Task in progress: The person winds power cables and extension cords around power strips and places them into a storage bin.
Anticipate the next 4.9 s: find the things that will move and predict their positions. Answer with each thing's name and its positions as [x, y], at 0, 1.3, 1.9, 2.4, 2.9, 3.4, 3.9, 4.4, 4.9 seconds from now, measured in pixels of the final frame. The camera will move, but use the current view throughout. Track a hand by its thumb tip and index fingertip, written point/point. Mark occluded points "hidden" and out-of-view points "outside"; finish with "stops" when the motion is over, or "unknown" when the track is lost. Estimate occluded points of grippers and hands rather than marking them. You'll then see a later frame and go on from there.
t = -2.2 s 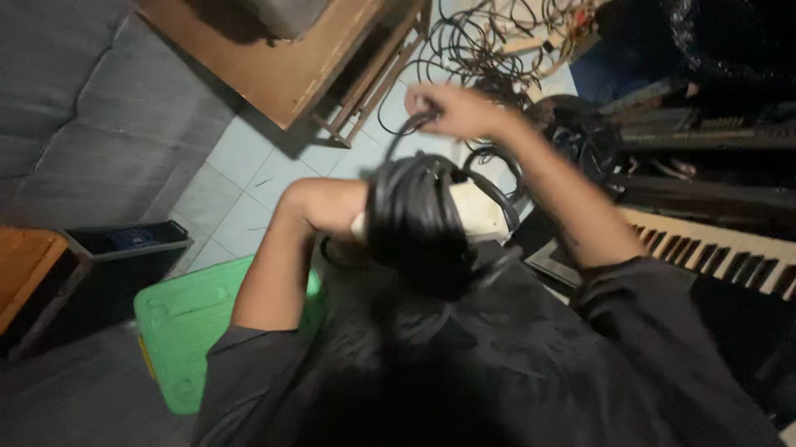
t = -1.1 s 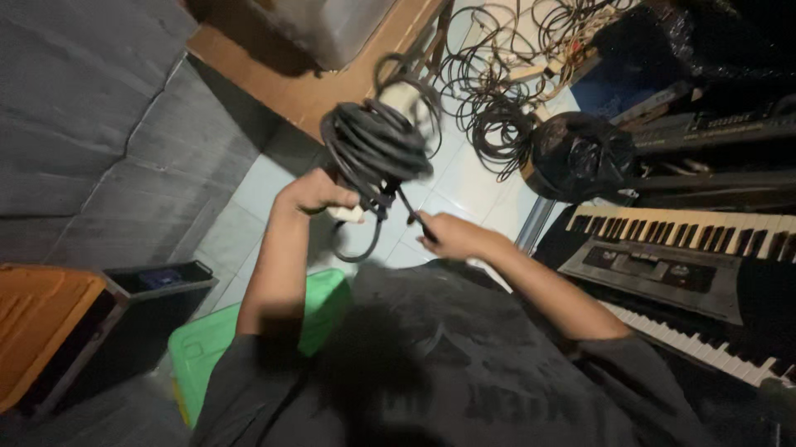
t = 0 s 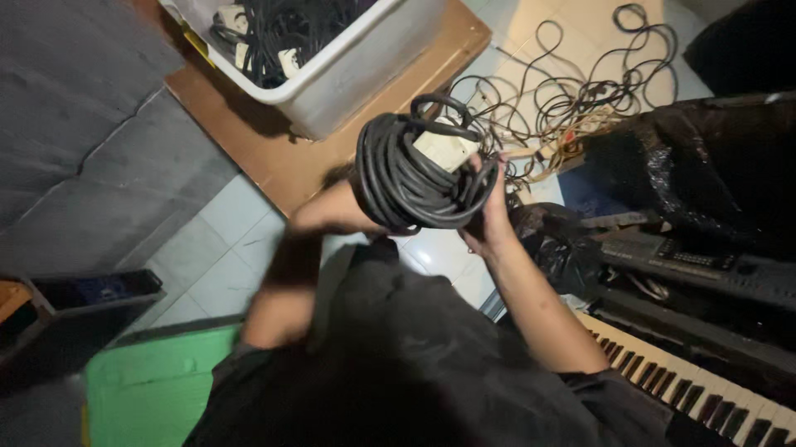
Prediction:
white power strip wound with black cable: [420, 168] [285, 65] [276, 48] [280, 53] [287, 58] [279, 47] stops
left hand: [393, 232]/[403, 188] [318, 62]/[257, 49] [269, 15]/[255, 39] [282, 35]/[244, 31] [292, 56]/[269, 41] [345, 37]/[314, 2] [538, 112]/[553, 79] [658, 81]/[666, 57] [670, 87]/[671, 82]
right hand: [508, 162]/[454, 147] [299, 39]/outside outside outside [270, 17]/outside [361, 17]/outside [586, 167]/[597, 154] [728, 150]/[740, 139] [719, 135]/[728, 127]

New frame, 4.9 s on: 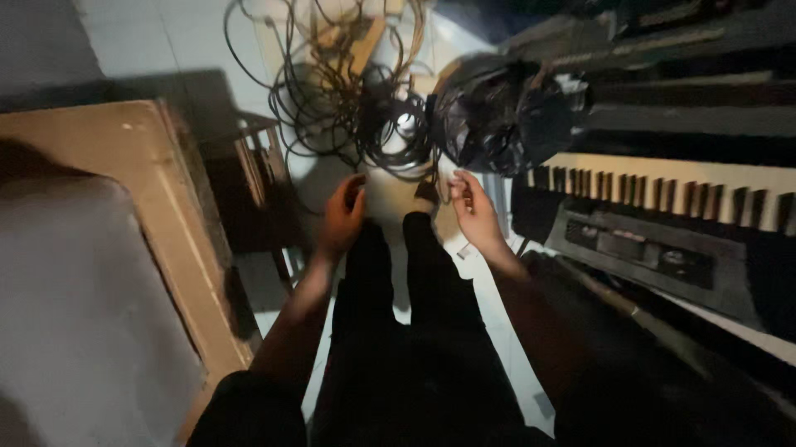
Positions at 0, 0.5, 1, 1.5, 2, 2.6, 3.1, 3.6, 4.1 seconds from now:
loosely coiled black extension cord: [396, 130] [396, 130] [444, 117] [436, 142] [407, 282] hidden outside outside outside
left hand: [362, 196]/[361, 182] [412, 161]/[405, 155] [419, 176]/[414, 173] [403, 203]/[394, 206] [394, 265]/[399, 261] [299, 332]/[295, 298] [322, 321]/[359, 292] [309, 385]/[331, 350] outside/[273, 430]
right hand: [455, 194]/[456, 175] [459, 152]/[461, 144] [434, 172]/[434, 149] [420, 202]/[426, 189] [415, 305]/[413, 285] outside outside outside [316, 391]/[317, 428]

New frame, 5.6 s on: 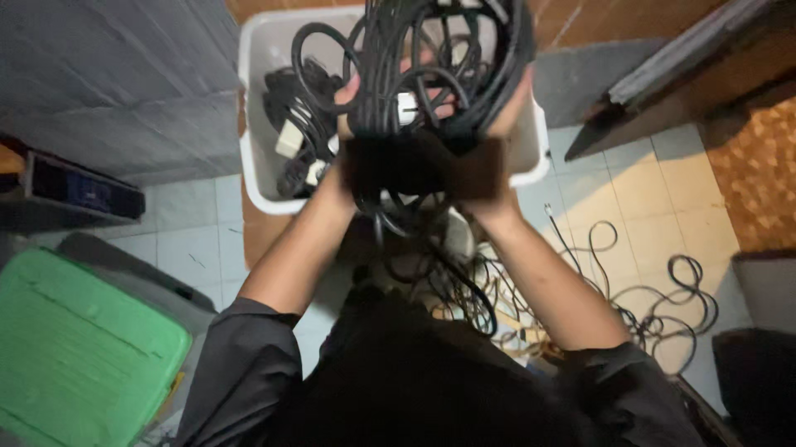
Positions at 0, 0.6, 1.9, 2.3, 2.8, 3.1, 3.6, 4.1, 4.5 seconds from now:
loosely coiled black extension cord: [423, 87] [364, 107] [387, 97] [390, 94] [397, 91] [393, 94] [383, 98] stops
left hand: [352, 74]/[418, 56] [329, 138]/[320, 138] [381, 169]/[343, 127] [387, 194]/[385, 141] [440, 151]/[418, 137] [445, 137]/[420, 138] [444, 130]/[437, 99] [438, 136]/[427, 126] [435, 134]/[435, 131]
right hand: [423, 137]/[529, 71] [375, 127]/[423, 94] [449, 150]/[432, 112] [452, 153]/[455, 141] [446, 208]/[459, 160] [477, 157]/[471, 139] [446, 116]/[443, 96] [464, 219]/[427, 200] [508, 181]/[464, 183]

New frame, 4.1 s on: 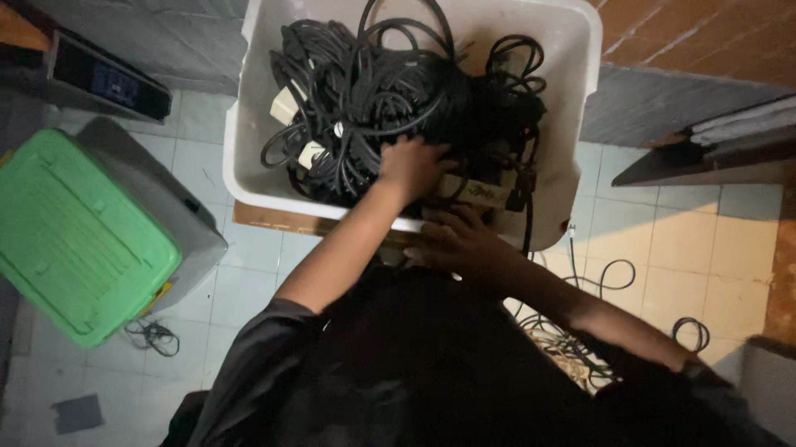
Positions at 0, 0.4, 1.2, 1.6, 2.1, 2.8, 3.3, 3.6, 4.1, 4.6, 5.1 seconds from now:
loosely coiled black extension cord: [404, 106] [404, 99] [409, 111] [413, 104] [390, 107] [359, 119] [369, 101] [378, 96] [386, 73] [383, 89] [377, 111]
left hand: [453, 165]/[447, 146] [450, 165]/[452, 158] [489, 211]/[507, 167] [427, 236]/[443, 217] [383, 177]/[379, 174] [352, 81]/[358, 36] [366, 87]/[365, 48] [360, 97]/[375, 62] [370, 65]/[378, 43] [378, 71]/[385, 44] [367, 94]/[374, 63]
right hand: [444, 280]/[408, 253] [509, 254]/[458, 244] [445, 125]/[451, 130] [461, 153]/[469, 131] [430, 210]/[441, 116] [383, 142]/[421, 77] [359, 158]/[382, 83] [370, 144]/[392, 87] [351, 123]/[381, 76] [349, 150]/[376, 105] [372, 140]/[396, 99]

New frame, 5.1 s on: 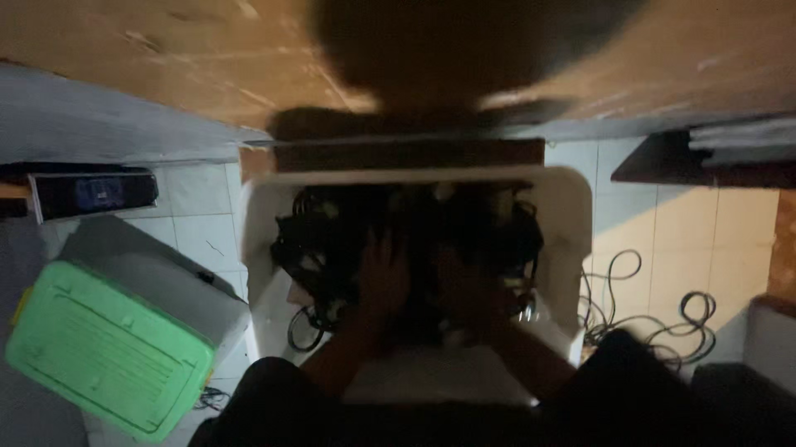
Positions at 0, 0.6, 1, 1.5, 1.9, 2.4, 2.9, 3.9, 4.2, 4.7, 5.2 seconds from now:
cream power strip with long loose cord: hidden hidden [559, 343] [559, 343] [559, 343] [559, 343] [559, 343] [566, 370] [538, 406] outside outside
left hand: [403, 253]/[404, 225] [402, 266]/[393, 237] [389, 411]/[379, 360] outside outside outside [585, 365]/[584, 354] [620, 432]/[627, 422] outside outside outside
right hand: [423, 308]/[431, 255] [418, 298]/[426, 249] [401, 428]/[427, 395] outside outside outside [606, 416]/[591, 400] [608, 410]/[592, 392] outside/[586, 445] outside outside

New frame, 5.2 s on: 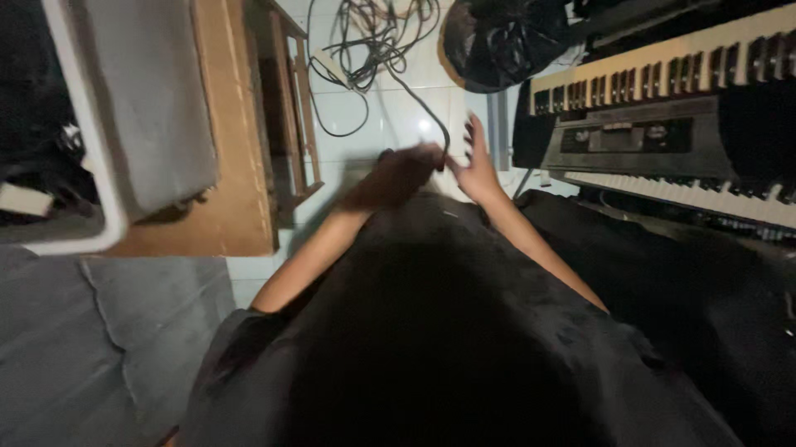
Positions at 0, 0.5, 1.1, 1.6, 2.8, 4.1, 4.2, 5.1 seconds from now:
cream power strip with long loose cord: [429, 161] [401, 251] [424, 350] [402, 363] [429, 381] [412, 350] [412, 351] [417, 362]
left hand: [424, 170]/[434, 164] [460, 356]/[457, 354] [432, 378]/[451, 367] outside [407, 418]/[437, 404] outside outside [451, 427]/[476, 420]
right hand: [449, 155]/[466, 125] [474, 232]/[480, 249] outside [517, 352]/[483, 354] outside [543, 317]/[501, 316] [544, 315]/[511, 308] [510, 402]/[493, 396]

